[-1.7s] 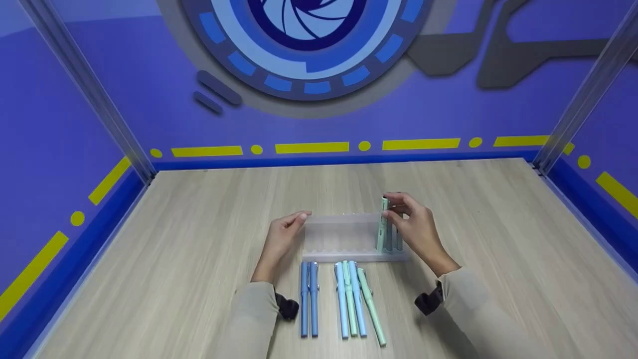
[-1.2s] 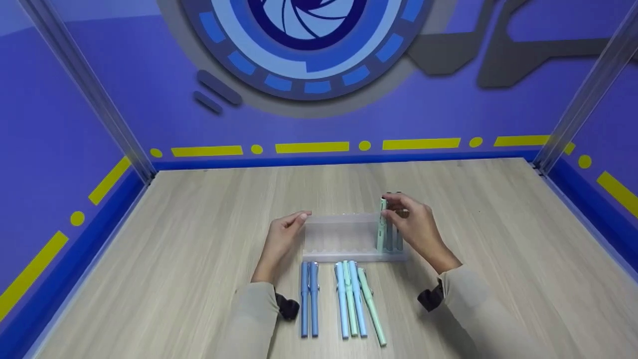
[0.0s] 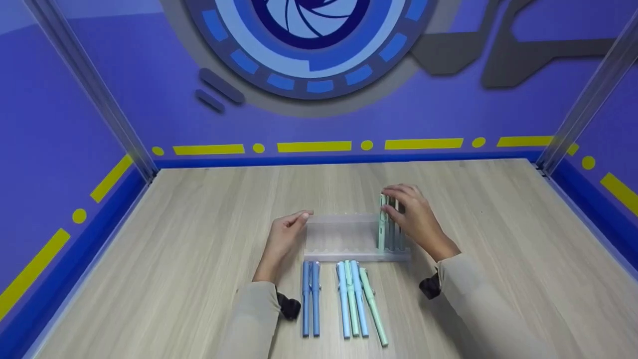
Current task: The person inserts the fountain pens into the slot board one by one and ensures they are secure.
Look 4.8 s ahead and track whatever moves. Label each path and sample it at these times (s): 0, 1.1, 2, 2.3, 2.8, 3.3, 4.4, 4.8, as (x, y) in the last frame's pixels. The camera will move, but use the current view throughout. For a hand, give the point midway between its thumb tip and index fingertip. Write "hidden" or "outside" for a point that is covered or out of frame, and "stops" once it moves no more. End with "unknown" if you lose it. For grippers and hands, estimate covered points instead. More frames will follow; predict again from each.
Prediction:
right hand: (385, 203) (389, 199) (382, 243) (378, 261) (371, 276) (368, 279) (359, 281) (363, 282)

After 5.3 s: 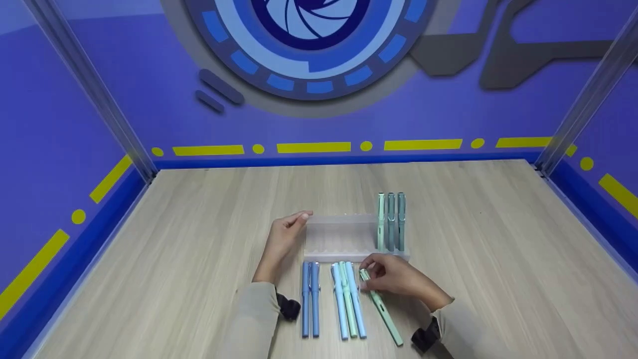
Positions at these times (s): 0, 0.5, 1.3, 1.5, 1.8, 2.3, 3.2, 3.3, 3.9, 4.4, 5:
light green fountain pen: (381, 307) (382, 301) (381, 292) (380, 286) (378, 277) (374, 255) (373, 230) stops
right hand: (364, 282) (366, 275) (368, 264) (368, 259) (369, 250) (372, 230) (377, 209) stops

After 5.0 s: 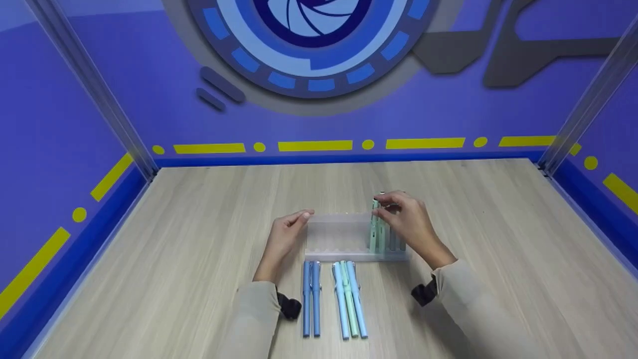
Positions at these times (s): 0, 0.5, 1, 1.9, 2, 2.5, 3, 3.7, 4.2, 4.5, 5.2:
right hand: (378, 210) (374, 208) (375, 205) (373, 202) (373, 202) (374, 202) (363, 228) (346, 266) (346, 273) (345, 274) (343, 280)

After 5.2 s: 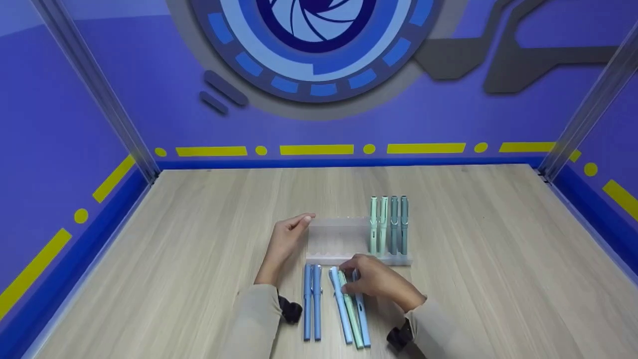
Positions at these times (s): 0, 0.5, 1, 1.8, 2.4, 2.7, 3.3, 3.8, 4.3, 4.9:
light green fountain pen: (351, 309) (350, 308) (351, 309) (356, 306) (356, 295) (355, 288) (356, 263) (359, 247) (362, 236) (367, 232)
right hand: (344, 284) (342, 283) (341, 286) (341, 279) (345, 267) (347, 260) (354, 238) (363, 226) (369, 217) (372, 216)

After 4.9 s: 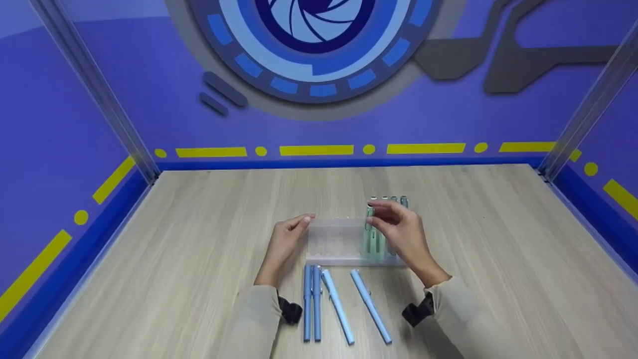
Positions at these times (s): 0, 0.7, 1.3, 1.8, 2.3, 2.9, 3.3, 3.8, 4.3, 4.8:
right hand: (372, 216) (369, 218) (365, 215) (366, 210) (366, 208) (365, 207) (369, 204) (373, 228) (367, 267) (363, 279)

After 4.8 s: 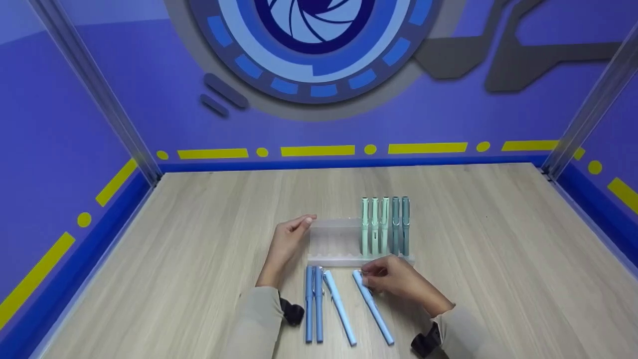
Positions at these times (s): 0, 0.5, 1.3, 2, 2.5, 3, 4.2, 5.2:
light blue fountain pen: (373, 307) (375, 307) (370, 310) (373, 309) (372, 306) (368, 291) (358, 233) (357, 232)
right hand: (364, 280) (363, 282) (351, 285) (352, 286) (354, 280) (359, 263) (366, 215) (360, 217)

